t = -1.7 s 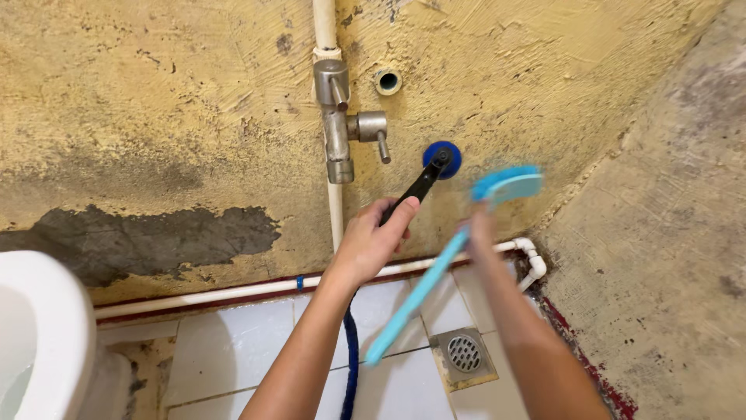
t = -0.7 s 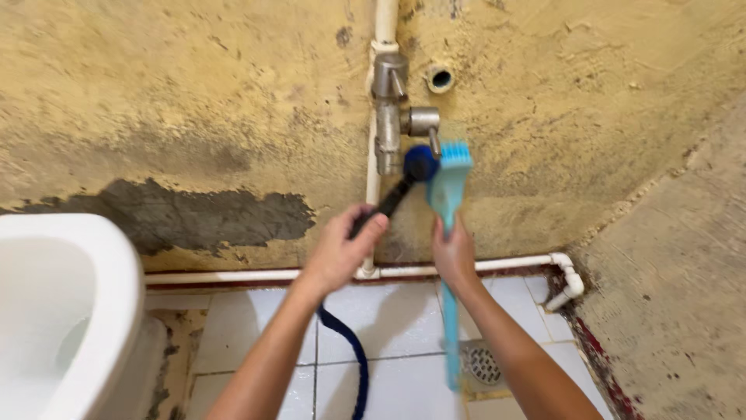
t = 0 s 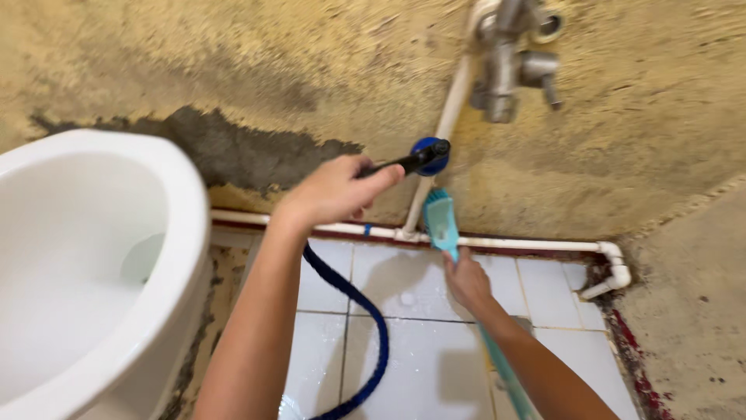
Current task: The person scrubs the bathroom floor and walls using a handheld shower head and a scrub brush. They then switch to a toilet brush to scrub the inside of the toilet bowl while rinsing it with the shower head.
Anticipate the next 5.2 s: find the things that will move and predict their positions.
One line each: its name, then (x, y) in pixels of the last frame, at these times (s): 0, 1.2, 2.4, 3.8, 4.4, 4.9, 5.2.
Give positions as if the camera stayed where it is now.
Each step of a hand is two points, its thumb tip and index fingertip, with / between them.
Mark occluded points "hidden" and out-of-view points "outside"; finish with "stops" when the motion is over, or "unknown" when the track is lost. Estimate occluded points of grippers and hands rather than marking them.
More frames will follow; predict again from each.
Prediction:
black and blue hose spray nozzle: (402, 165) (386, 142) (376, 100) (366, 210) (359, 218) (361, 226) (380, 228)
turquoise long-handled scrub brush: (473, 297) (557, 258) (554, 220) (492, 275) (478, 284) (470, 285) (462, 283)
left hand: (401, 172)/(375, 192) (368, 147)/(361, 173) (350, 111)/(357, 149) (365, 213)/(351, 228) (355, 222)/(348, 237) (364, 230)/(349, 239) (381, 232)/(364, 243)
right hand: (445, 257)/(460, 257) (478, 224)/(493, 212) (481, 179)/(501, 176) (434, 255)/(447, 242) (416, 263)/(427, 244) (413, 259)/(425, 255) (409, 253)/(421, 247)

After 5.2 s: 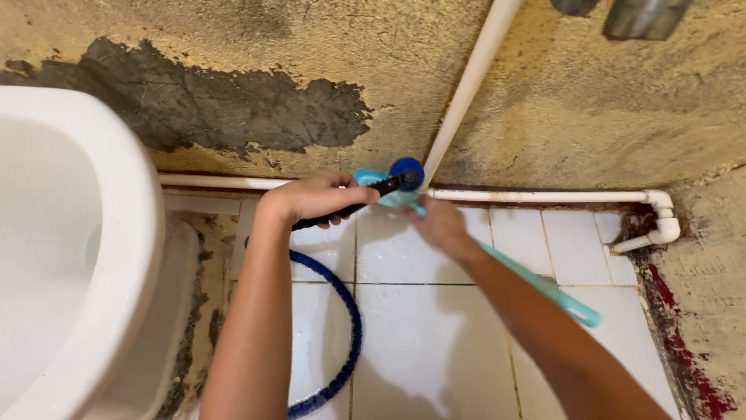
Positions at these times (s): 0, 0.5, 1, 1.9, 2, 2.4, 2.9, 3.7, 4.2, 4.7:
black and blue hose spray nozzle: (375, 190) (430, 190) (520, 210) (508, 198) (466, 201) (357, 124) (322, 98) (330, 185) (291, 190) (212, 206)
turquoise long-handled scrub brush: (472, 244) (591, 275) (450, 265) (442, 288) (444, 285) (494, 186) (502, 179) (451, 225) (407, 222) (348, 227)
left hand: (376, 196)/(356, 209) (436, 193)/(410, 207) (527, 225)/(489, 215) (515, 213)/(477, 219) (469, 213)/(434, 222) (368, 130)/(359, 147) (322, 122)/(330, 141) (336, 194)/(337, 212) (299, 199)/(297, 212) (224, 214)/(241, 232)
right hand: (412, 212)/(425, 204) (523, 227)/(541, 229) (519, 229)/(500, 239) (426, 245)/(425, 260) (422, 243)/(425, 258) (421, 153)/(439, 138) (436, 148)/(460, 143) (398, 210)/(410, 199) (367, 211)/(382, 200) (320, 213)/(328, 212)

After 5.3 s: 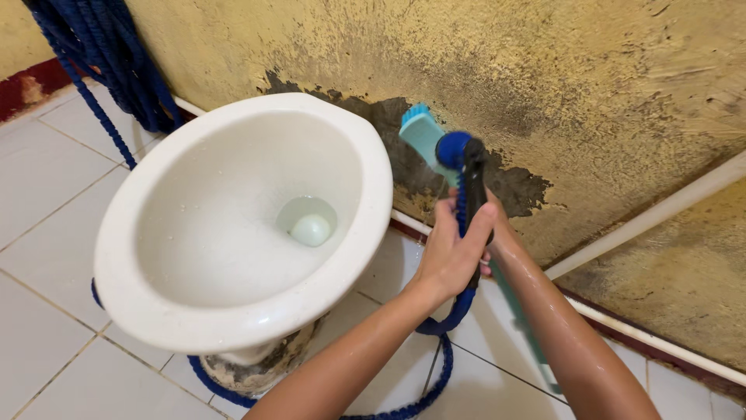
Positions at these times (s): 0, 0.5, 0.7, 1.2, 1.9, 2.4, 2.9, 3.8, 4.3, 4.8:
black and blue hose spray nozzle: (469, 187) (476, 167) (472, 192) (497, 239) (511, 290) (504, 328) (423, 292) (415, 275) (406, 259) (407, 247)
turquoise long-handled scrub brush: (490, 257) (487, 251) (507, 275) (525, 274) (543, 341) (597, 385) (519, 362) (458, 323) (403, 312) (368, 294)
left hand: (493, 209)/(468, 207) (491, 187)/(476, 185) (488, 209)/(474, 210) (504, 255)/(491, 255) (510, 305)/(500, 305) (500, 350)/(488, 333) (428, 312)/(415, 309) (425, 291)/(411, 294) (416, 278)/(400, 275) (415, 267)/(403, 265)
right hand: (466, 213)/(454, 216) (465, 208)/(459, 207) (450, 231)/(448, 230) (502, 250)/(514, 253) (514, 305)/(526, 311) (559, 348)/(576, 356) (483, 314)/(488, 328) (443, 313)/(442, 300) (396, 296)/(395, 293) (407, 276)/(398, 269)

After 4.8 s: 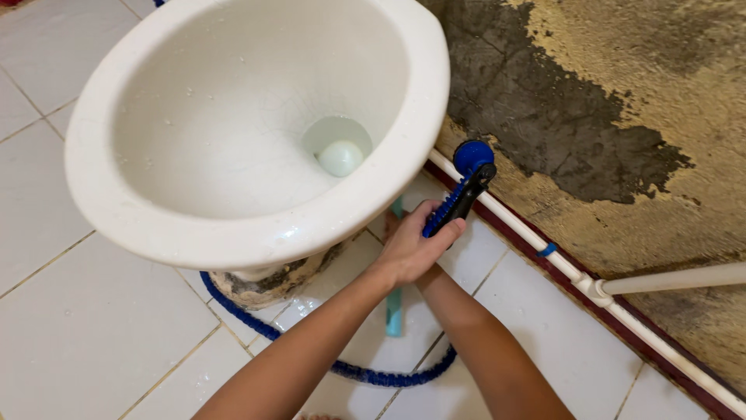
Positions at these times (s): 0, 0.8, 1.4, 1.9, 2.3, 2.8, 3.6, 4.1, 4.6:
black and blue hose spray nozzle: (457, 198) (437, 210) (489, 259) (553, 301) (619, 346) (721, 403) outside outside outside
turquoise long-handled scrub brush: (395, 239) (461, 298) (544, 355) (561, 369) outside outside outside outside (656, 403)
left hand: (461, 226)/(445, 218) (439, 232)/(421, 226) (480, 278)/(467, 269) (549, 322)/(530, 311) (610, 358)/(590, 351) (696, 404)/(679, 409) outside outside outside/(745, 419)
right hand: (445, 232)/(437, 220) (449, 276)/(445, 284) (513, 326)/(509, 333) (545, 348)/(553, 338) outside/(573, 419) outside outside outside (700, 408)/(678, 399)

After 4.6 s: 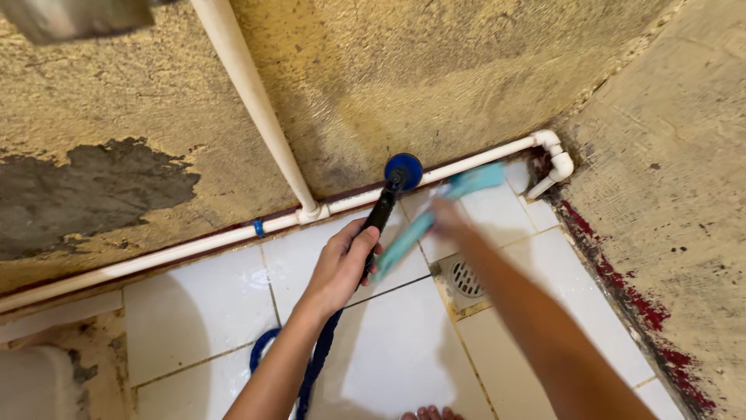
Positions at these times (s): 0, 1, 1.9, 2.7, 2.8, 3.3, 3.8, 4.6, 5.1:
black and blue hose spray nozzle: (382, 209) (300, 248) (248, 262) (198, 292) (220, 288) (358, 267) (465, 266) (471, 330) outside
turquoise long-handled scrub brush: (427, 219) (334, 291) (356, 311) (393, 266) (357, 304) (467, 339) outside (508, 330) outside
left hand: (377, 228)/(386, 232) (285, 269)/(300, 279) (231, 279)/(247, 286) (190, 294)/(210, 306) (216, 291)/(232, 305) (350, 272)/(360, 286) (464, 270)/(459, 291) (458, 323)/(459, 355) outside
right hand: (438, 196)/(430, 203) (351, 250)/(342, 264) (335, 276)/(336, 287) (369, 273)/(392, 274) (346, 311)/(371, 310) (438, 323)/(466, 341) (519, 396)/outside (490, 304)/(489, 319) outside

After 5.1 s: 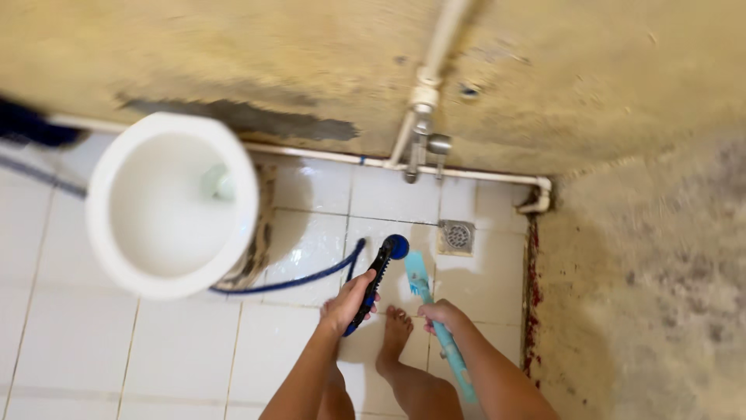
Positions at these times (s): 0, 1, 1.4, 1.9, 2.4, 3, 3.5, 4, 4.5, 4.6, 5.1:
black and blue hose spray nozzle: (377, 273) outside outside outside outside outside outside outside outside outside outside
turquoise long-handled scrub brush: (438, 322) (228, 349) (128, 312) (24, 293) outside (4, 176) (10, 171) (30, 171) (16, 168) (16, 171) (3, 170)
left hand: (370, 273)/(377, 287) outside outside outside outside outside outside outside outside outside outside
right hand: (417, 309)/(424, 318) (200, 343)/(220, 347) (95, 301)/(113, 316) outside/(9, 292) outside outside/(0, 191) (13, 169)/(24, 176) (37, 170)/(46, 175) (19, 167)/(27, 175) (18, 169)/(26, 178) (2, 166)/(11, 169)

